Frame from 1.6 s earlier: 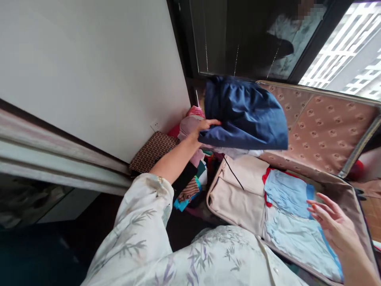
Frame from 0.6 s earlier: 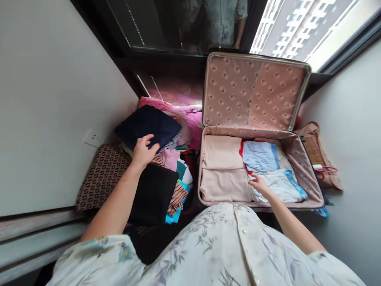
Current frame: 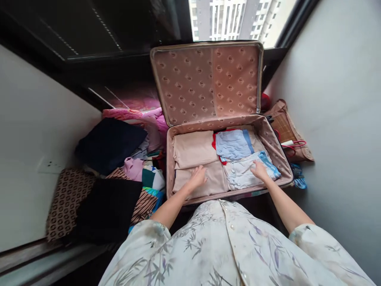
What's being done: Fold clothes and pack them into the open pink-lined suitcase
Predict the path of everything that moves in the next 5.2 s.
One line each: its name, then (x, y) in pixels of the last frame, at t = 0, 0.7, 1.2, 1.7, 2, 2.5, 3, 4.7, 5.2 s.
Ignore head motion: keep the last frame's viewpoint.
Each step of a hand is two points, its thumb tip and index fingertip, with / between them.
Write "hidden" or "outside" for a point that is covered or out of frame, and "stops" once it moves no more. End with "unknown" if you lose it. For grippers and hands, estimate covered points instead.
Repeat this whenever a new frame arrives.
pale blue-white garment with blue trim: (249, 171) (249, 172) (242, 138) (230, 142) (229, 143) (227, 143) (239, 140) (293, 146) (294, 145)
light blue shorts: (234, 145) (234, 145) (234, 145) (234, 145) (236, 145) (234, 146) (238, 156) hidden hidden
red garment: (214, 143) (214, 143) (214, 143) (214, 143) (237, 135) (232, 134) (227, 161) hidden hidden
left hand: (208, 181)/(209, 171) (231, 181)/(233, 172) (218, 150)/(213, 143) (216, 173)/(211, 172) (218, 176)/(212, 175) (218, 179)/(212, 178) (219, 179)/(214, 179) stops
right hand: (253, 169)/(254, 162) (258, 173)/(253, 168) (248, 144)/(247, 141) (239, 144)/(244, 138) (235, 144)/(232, 139) (236, 144)/(238, 136) (243, 141)/(243, 136) (291, 145)/(291, 140) unknown

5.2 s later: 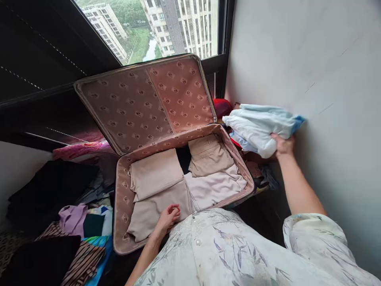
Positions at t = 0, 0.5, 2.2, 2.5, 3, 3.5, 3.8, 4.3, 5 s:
tan folded trousers: (210, 155) (210, 155) hidden (213, 184) (221, 189) (220, 191) (185, 189) (156, 169) (158, 170)
pale pinkish-white folded garment: (215, 188) (215, 188) (215, 188) (215, 186) (214, 183) (220, 184) (185, 181) (173, 155) (182, 159)
beige folded trousers: (156, 213) (156, 213) (156, 213) (156, 213) (156, 213) (156, 213) (156, 213) (156, 213) (164, 208)
left hand: (181, 207)/(178, 207) (180, 206)/(178, 206) (193, 185)/(187, 177) (205, 183)/(201, 173) (213, 195)/(216, 186) (207, 198)/(213, 194) (159, 207)/(167, 197) (143, 200)/(148, 194) (151, 221)/(157, 217)

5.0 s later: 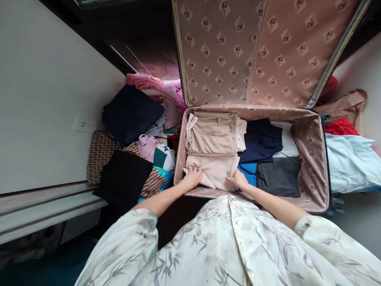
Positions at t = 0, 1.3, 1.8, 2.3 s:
tan folded trousers: (213, 133) hidden hidden (216, 121)
beige folded trousers: (212, 171) (213, 127) (213, 131) (215, 138)
left hand: (198, 176)/(202, 174) (202, 139)/(205, 128) (214, 150)/(214, 141) (207, 140)/(212, 139)
right hand: (227, 178)/(233, 172) (227, 128)/(224, 118) (218, 116)/(214, 112) (213, 135)/(212, 133)

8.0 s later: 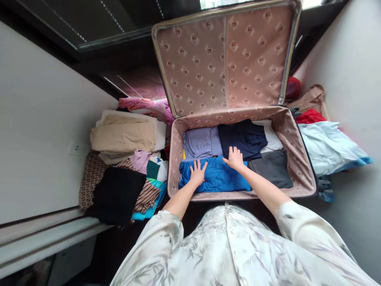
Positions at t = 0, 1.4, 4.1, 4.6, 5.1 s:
navy trousers with elastic waist: (243, 139) (100, 125) (116, 134) stops
bright blue garment: (215, 176) (215, 176) (172, 188) (51, 185) (113, 192)
left hand: (203, 181)/(206, 162) (100, 135)/(96, 131) (129, 184)/(149, 173) (58, 207)/(55, 200) (118, 201)/(92, 198)
right hand: (225, 157)/(230, 149) (243, 165)/(240, 159) (180, 220)/(184, 212) (200, 165)/(197, 161) (212, 166)/(211, 159)

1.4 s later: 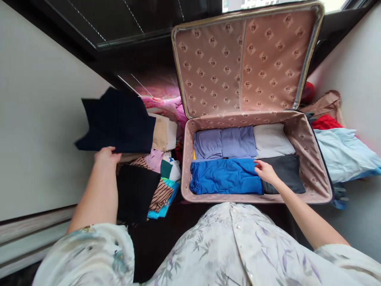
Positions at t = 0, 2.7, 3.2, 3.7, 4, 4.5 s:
navy trousers with elastic waist: (118, 123) (129, 132) stops
bright blue garment: (225, 176) (192, 189) (77, 181) (129, 190) stops
left hand: (120, 134)/(116, 129) (154, 183)/(169, 173) (84, 203)/(80, 196) (137, 199)/(114, 196) (192, 179)/(192, 168) unknown
right hand: (255, 168)/(251, 162) (205, 221)/(207, 214) (214, 166)/(210, 162) (222, 168)/(221, 161) (215, 172)/(214, 164) (218, 175)/(214, 169)

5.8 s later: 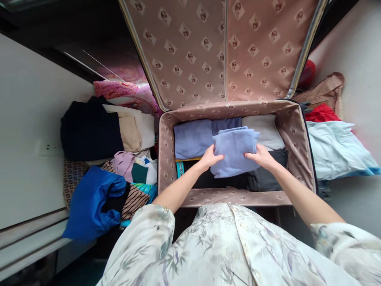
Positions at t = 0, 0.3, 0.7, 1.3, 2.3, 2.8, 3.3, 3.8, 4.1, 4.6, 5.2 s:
periwinkle folded garment: (193, 139) (193, 139) (193, 139) (193, 139) (192, 138) (192, 138) (192, 138) (189, 140) (190, 145) (160, 184) (109, 172)
periwinkle folded garment: (234, 152) (228, 134) (227, 133) (227, 133) (227, 133) (227, 133) (227, 134) (231, 120) (243, 101) (191, 151) (128, 142)
slate periwinkle folded garment: (227, 125) hidden hidden hidden hidden hidden hidden (245, 133) (257, 129) hidden hidden
left hand: (224, 159)/(221, 149) (212, 142)/(208, 136) (222, 163)/(219, 158) unknown
right hand: (245, 156)/(244, 153) (241, 132)/(247, 122) (229, 154)/(224, 143) (231, 154)/(223, 141) (228, 151)/(223, 139) (227, 147)/(222, 139) (227, 146)/(223, 138) (238, 125)/(235, 116) (256, 116)/(257, 106) (190, 181)/(167, 169) (146, 158)/(125, 156)

